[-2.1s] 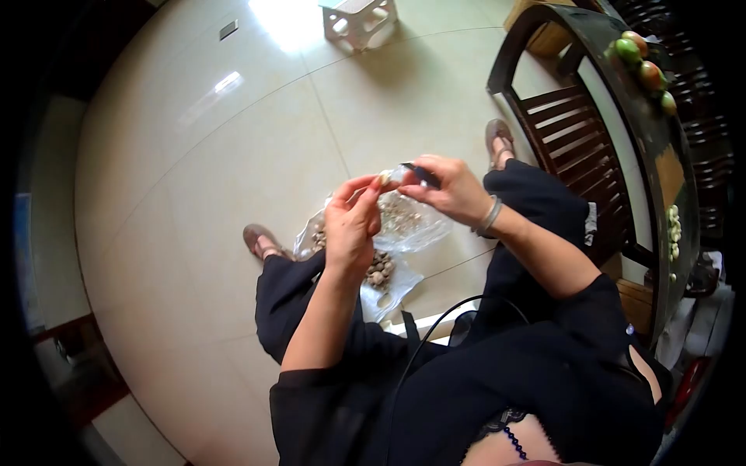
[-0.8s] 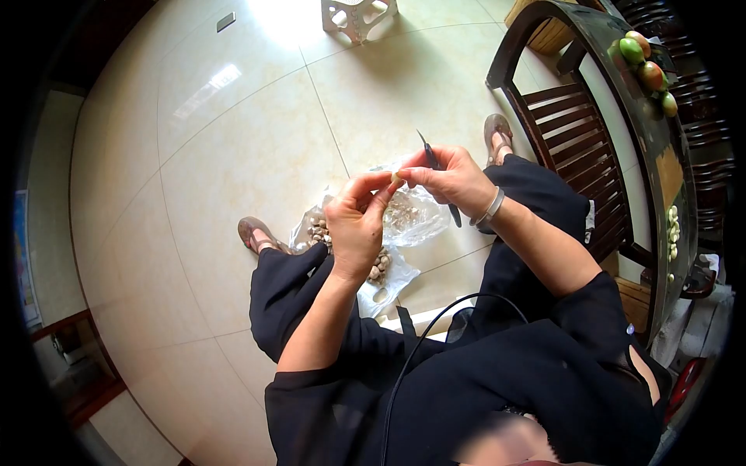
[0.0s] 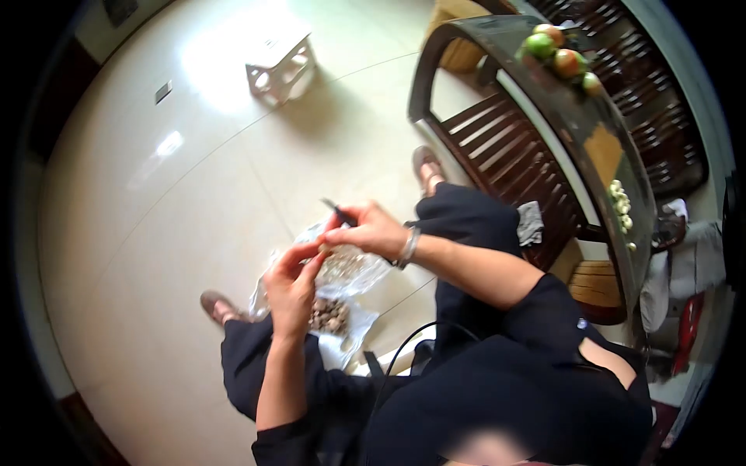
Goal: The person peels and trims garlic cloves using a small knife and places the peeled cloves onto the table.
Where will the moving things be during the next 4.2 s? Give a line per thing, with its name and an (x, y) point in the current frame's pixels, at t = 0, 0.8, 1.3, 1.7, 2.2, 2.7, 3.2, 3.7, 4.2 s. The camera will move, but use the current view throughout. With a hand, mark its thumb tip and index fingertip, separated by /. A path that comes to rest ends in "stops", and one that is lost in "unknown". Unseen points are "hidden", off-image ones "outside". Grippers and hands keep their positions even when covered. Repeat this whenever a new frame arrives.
small black knife: (344, 216) (342, 221) (339, 224) (338, 228) (337, 230) (345, 221) (347, 222) (346, 232) (339, 240)
left hand: (318, 256)/(321, 245) (308, 250)/(307, 244) (316, 252)/(312, 247) (319, 252)/(314, 241) (317, 254)/(313, 241) (309, 256)/(310, 241) stops
right hand: (328, 236)/(326, 236) (322, 241)/(324, 241) (325, 244)/(322, 244) (329, 245)/(327, 241) (329, 248)/(330, 240) (330, 240)/(329, 238) (326, 242)/(327, 236) (329, 248)/(328, 239) (332, 252)/(332, 241)

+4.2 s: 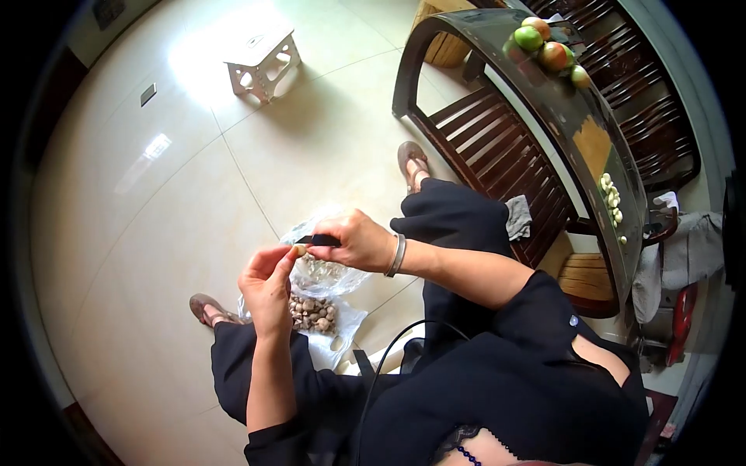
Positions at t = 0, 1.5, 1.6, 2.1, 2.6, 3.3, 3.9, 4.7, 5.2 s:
small black knife: (322, 240) (332, 217) (332, 220) (329, 225) (315, 241) (307, 247) (309, 241) (316, 239) (326, 234)
left hand: (290, 253)/(291, 248) (291, 255)/(296, 237) (288, 252)/(295, 236) (279, 246)/(292, 245) (280, 249)/(293, 250) (284, 255)/(294, 252) (283, 254)/(295, 242) (275, 250)/(289, 240) (286, 251)/(290, 244)
right hand: (314, 253)/(315, 242) (318, 238)/(321, 232) (319, 240)/(322, 234) (311, 253)/(320, 245) (300, 258)/(321, 240) stops

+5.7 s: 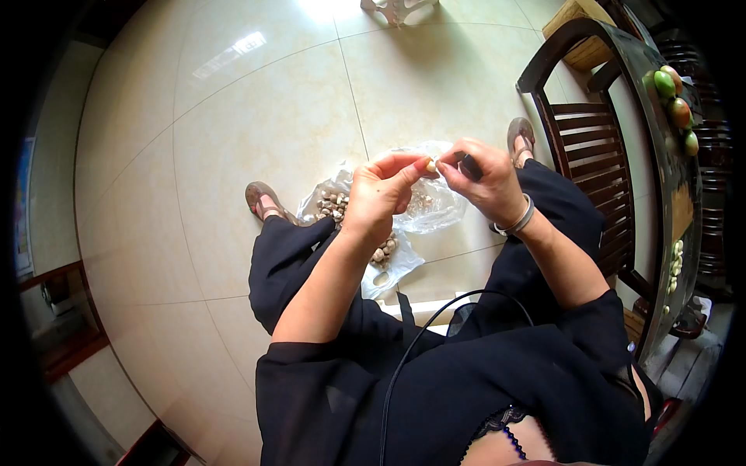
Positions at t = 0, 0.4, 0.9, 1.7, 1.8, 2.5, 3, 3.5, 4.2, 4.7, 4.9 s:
small black knife: (470, 167) (474, 165) (468, 173) (472, 164) (473, 157) (477, 164) (469, 162) (473, 161) (487, 167) (462, 175) (459, 182)
pale garlic clove: (431, 165) (427, 163) (427, 168) (430, 170) (429, 169) (431, 170) (429, 172) (431, 172) (431, 165) (433, 179) (434, 186)
left hand: (419, 162)/(425, 158) (413, 155)/(426, 159) (416, 155)/(423, 168) (418, 161)/(433, 179) (426, 162)/(439, 179) (415, 161)/(426, 158) (417, 166)/(420, 157) (418, 167)/(424, 153) (421, 167)/(428, 156) (422, 171)/(433, 174) (426, 179)/(435, 176)
right hand: (447, 167)/(448, 164) (447, 169)/(447, 154) (442, 176)/(440, 163) (436, 174)/(435, 156) (440, 169)/(438, 161) (445, 164)/(437, 161) (443, 181)/(443, 167) (448, 177)/(448, 166) (459, 163)/(446, 162) (450, 195)/(458, 173) (443, 207)/(461, 182)

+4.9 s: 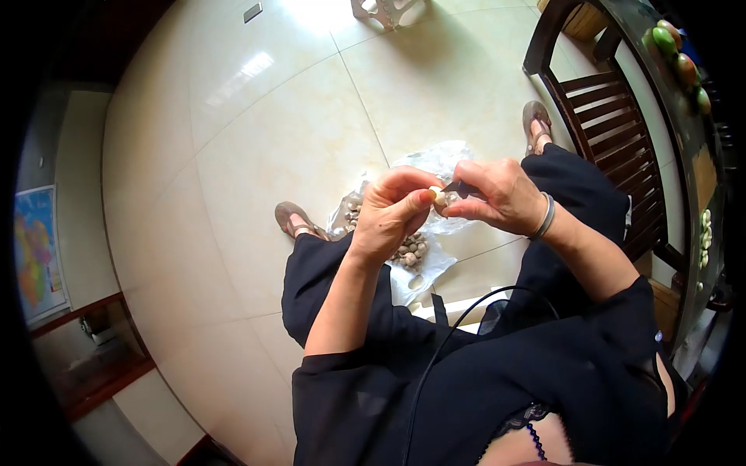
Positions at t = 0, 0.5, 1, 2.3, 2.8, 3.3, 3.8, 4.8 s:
small black knife: (462, 188) (467, 193) (466, 197) (465, 198) (452, 202) (459, 196) (464, 183) (453, 194)
left hand: (427, 191)/(436, 185) (435, 198)/(441, 196) (435, 201)/(443, 198) (435, 203)/(441, 200) (426, 203)/(431, 202) (432, 195)/(436, 194) (421, 184)/(433, 181) (426, 195)/(430, 196)
right hand: (447, 215)/(466, 186) (448, 221)/(471, 195) (448, 222)/(474, 199) (451, 224)/(477, 194) (447, 216)/(466, 194) (453, 211)/(473, 195) (455, 201)/(478, 189) (449, 208)/(470, 191)

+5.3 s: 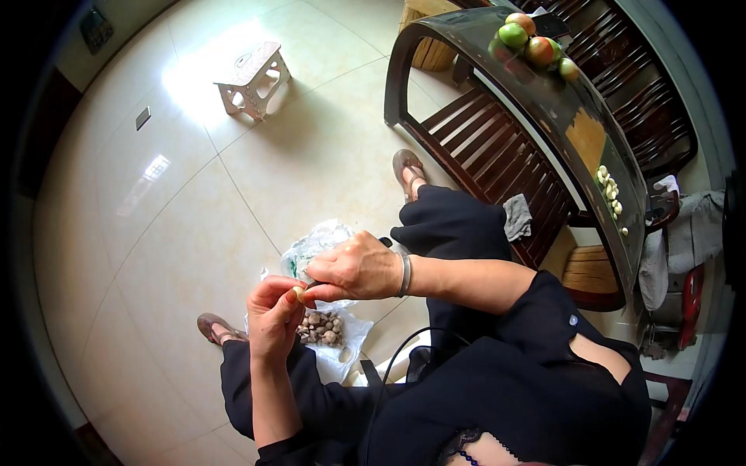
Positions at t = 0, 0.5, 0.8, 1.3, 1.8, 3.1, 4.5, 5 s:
small black knife: (316, 284) (313, 285) (317, 285) (316, 266) (324, 269) (326, 258) (322, 254) (601, 150)
pale garlic clove: (298, 292) (299, 289) (291, 285) (287, 272) (292, 271) (295, 272) (298, 271) hidden
left hand: (290, 292)/(297, 289) (287, 287)/(298, 282) (275, 286)/(297, 276) (275, 280)/(288, 264) (286, 275)/(292, 262) (287, 274)/(295, 259) (290, 270)/(289, 247) (292, 280)/(297, 266)
right hand: (311, 300)/(330, 276) (309, 300)/(329, 277) (308, 299)/(333, 278) (304, 293)/(318, 269) (316, 278)/(303, 265) (308, 269)/(305, 256) (305, 277)/(297, 249) (587, 153)/(592, 149)

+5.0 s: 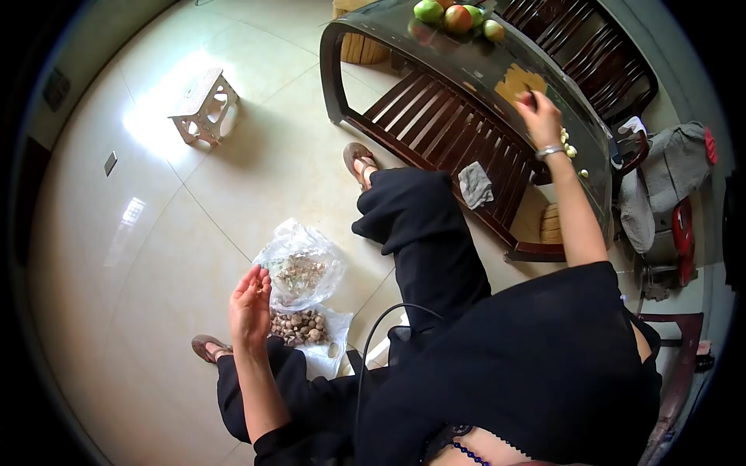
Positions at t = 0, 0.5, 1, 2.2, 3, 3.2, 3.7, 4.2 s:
small black knife: (532, 96) (416, 152) (252, 255) hidden (525, 219) (597, 182) (478, 208) (250, 258)
brown unpeeled garlic clove: hidden (255, 280) (241, 273) (281, 298) (302, 280) (291, 277) (269, 279) (243, 282)
left hand: (252, 278)/(256, 265) (244, 279)/(260, 267) (236, 278)/(239, 269) (275, 301)/(280, 296) (296, 271)/(296, 268) (284, 276)/(282, 270) (279, 278)/(282, 267) (235, 283)/(243, 278)
right hand: (517, 101)/(522, 97) (367, 156)/(364, 154) (243, 280)/(253, 263) (487, 249)/(488, 252) (517, 216)/(515, 210) (589, 176)/(587, 170) (494, 159)/(488, 157) (245, 274)/(249, 263)

